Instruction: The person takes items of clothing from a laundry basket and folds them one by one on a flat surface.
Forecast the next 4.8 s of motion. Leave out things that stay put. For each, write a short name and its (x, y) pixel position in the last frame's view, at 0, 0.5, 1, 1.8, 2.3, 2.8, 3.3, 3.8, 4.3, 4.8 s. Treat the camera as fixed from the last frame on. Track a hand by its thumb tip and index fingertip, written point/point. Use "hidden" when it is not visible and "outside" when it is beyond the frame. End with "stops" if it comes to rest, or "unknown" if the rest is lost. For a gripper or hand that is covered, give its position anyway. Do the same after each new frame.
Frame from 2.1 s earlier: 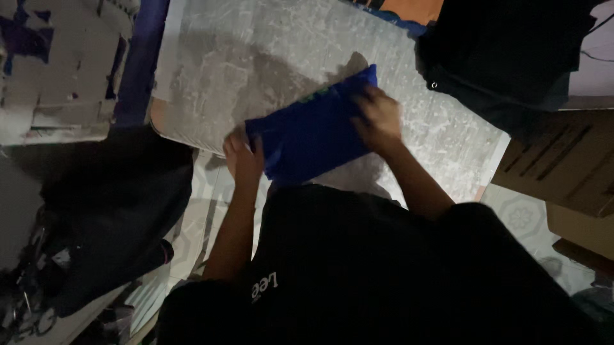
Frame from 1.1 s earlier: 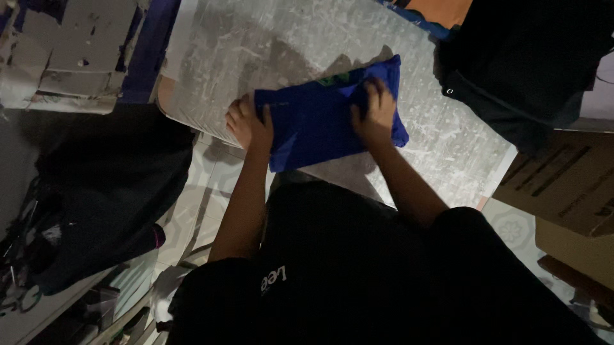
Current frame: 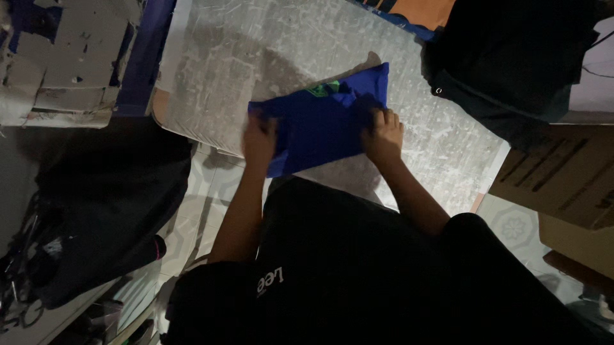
blue shirt with green print: (320, 125) (318, 117) (322, 120) (377, 151) (376, 161) (369, 141) (374, 162) (375, 96) outside outside
left hand: (275, 121)/(259, 112) (246, 91)/(241, 95) (284, 137)/(270, 126) (375, 184)/(374, 143) (369, 190)/(371, 147) (374, 170)/(373, 161) (344, 180)/(331, 182) (369, 92)/(366, 78) outside outside
right hand: (365, 130)/(373, 111) (368, 84)/(377, 62) (325, 136)/(329, 108) (407, 148)/(405, 126) (392, 171)/(417, 151) (353, 182)/(382, 159) (390, 185)/(382, 175) (435, 104)/(426, 93) outside outside

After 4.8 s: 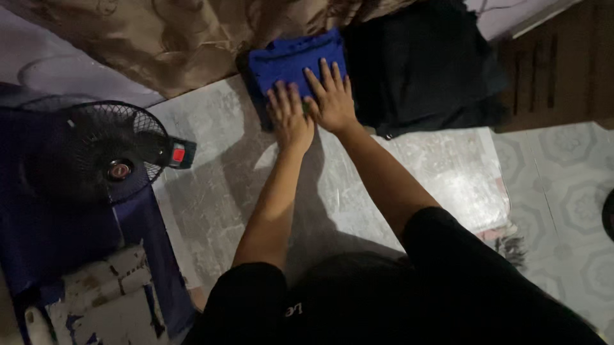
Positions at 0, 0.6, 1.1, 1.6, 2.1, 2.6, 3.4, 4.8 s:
blue shirt with green print: (299, 69) (570, 334) stops
gray T-shirt: (508, 251) (508, 251) (497, 336) (488, 322) (502, 337) (443, 335) (507, 297) (487, 299)
left hand: (310, 106)/(291, 82) (405, 312)/(408, 302) outside outside outside outside (503, 322)/(495, 306) (530, 300)/(505, 282)
right hand: (307, 99)/(309, 70) (424, 307)/(433, 298) outside (502, 340)/(506, 339) outside outside outside outside

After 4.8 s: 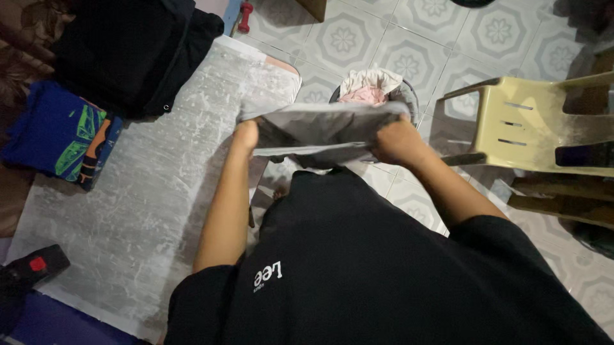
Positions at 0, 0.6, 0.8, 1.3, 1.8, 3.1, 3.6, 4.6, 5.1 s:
gray T-shirt: (324, 129) (356, 115) (362, 102) (321, 112) (329, 105) (292, 118) (259, 125) (251, 189) (218, 181)
left hand: (264, 111)/(264, 118) (342, 160)/(334, 143) (330, 152)/(313, 152) (280, 70)/(318, 85) (252, 85)/(257, 78) (203, 105)/(212, 105) (180, 198)/(173, 195) (193, 298)/(181, 298) (160, 315)/(161, 309)
right hand: (371, 149)/(387, 148) (366, 66)/(363, 57) (402, 28)/(414, 26) (377, 95)/(372, 85) (423, 57)/(417, 58) (358, 90)/(370, 71) (387, 41)/(382, 34) (303, 66)/(296, 64) (255, 39)/(246, 40)

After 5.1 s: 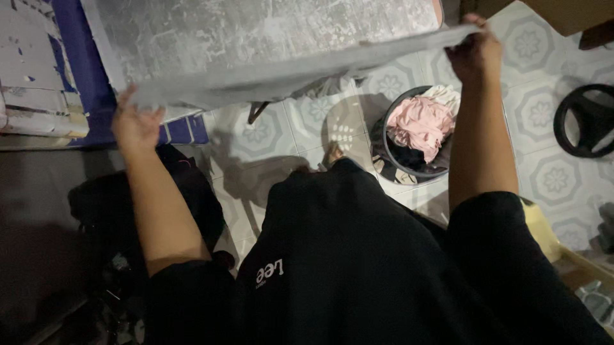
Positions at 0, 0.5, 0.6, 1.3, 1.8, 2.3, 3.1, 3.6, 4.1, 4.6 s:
gray T-shirt: (299, 75) (281, 30) (280, 27) (268, 49) (285, 68) (281, 82) (287, 82) (283, 89) (280, 74) (271, 70)
left hand: (131, 94)/(136, 89) (142, 45)/(116, 10) (152, 46)/(118, 9) (162, 8)/outside (199, 121)/(188, 122) (138, 106)/(134, 100) (99, 116)/(85, 109) (133, 77)/(121, 67) (147, 33)/(143, 24) (273, 67)/(272, 47)
right hand: (475, 28)/(470, 18) outside outside outside (395, 66)/(402, 68) (448, 18)/(448, 12) (498, 29)/(500, 20) outside outside (322, 134)/(332, 120)

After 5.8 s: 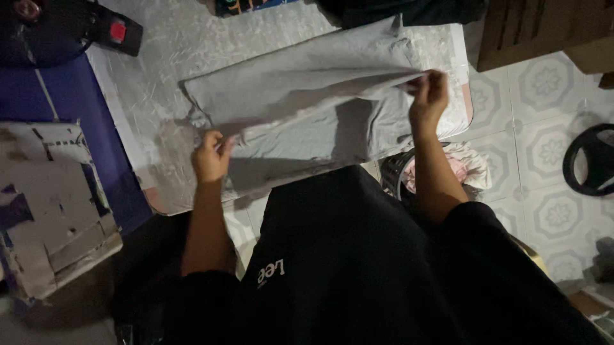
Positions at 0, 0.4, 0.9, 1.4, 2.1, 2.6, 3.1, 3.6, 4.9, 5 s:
gray T-shirt: (309, 105) (311, 97) (285, 75) (295, 72) (291, 80) (270, 104) (236, 67) (255, 32) (284, 98) (297, 103)
left hand: (229, 143)/(218, 135) (192, 165)/(187, 156) (157, 36)/(143, 26) (225, 91)/(215, 95) (163, 89)/(159, 78) (83, 92)/(78, 82) (78, 30)/(76, 26) (129, 112)/(124, 99) (290, 67)/(282, 48) (309, 54)/(298, 32)
right hand: (421, 77)/(421, 73) (449, 99)/(452, 95) outside (386, 52)/(394, 54) (436, 24)/(444, 14) (455, 16)/(454, 9) outside (410, 32)/(408, 27) (329, 136)/(326, 140) (329, 138)/(329, 144)

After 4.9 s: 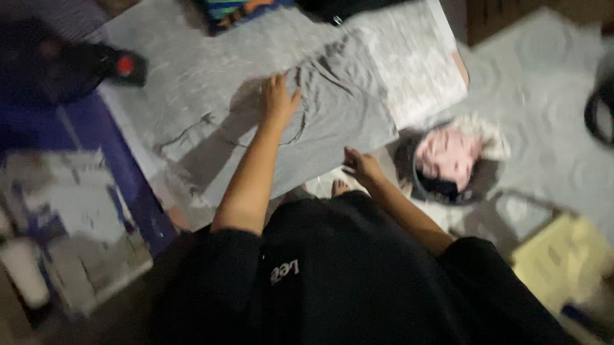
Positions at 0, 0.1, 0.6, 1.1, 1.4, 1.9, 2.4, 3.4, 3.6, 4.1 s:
gray T-shirt: (297, 125) (311, 126) (346, 111) (395, 59) (344, 102) (314, 109) (319, 125) (262, 112) (248, 117) (263, 116)
left hand: (298, 94)/(285, 78) (313, 76)/(297, 58) (366, 17)/(367, 4) outside (263, 90)/(266, 75) (241, 96)/(237, 76) (326, 56)/(329, 28) (253, 101)/(214, 75) (211, 99)/(200, 94) (239, 68)/(223, 47)
right hand: (350, 150)/(347, 154) (351, 152)/(351, 157) (431, 128)/(434, 132) (419, 148)/(424, 141) (320, 178)/(326, 177) (321, 173)/(321, 170) (388, 131)/(387, 134) (301, 137)/(306, 123) (298, 136)/(300, 132) (296, 148)/(294, 153)

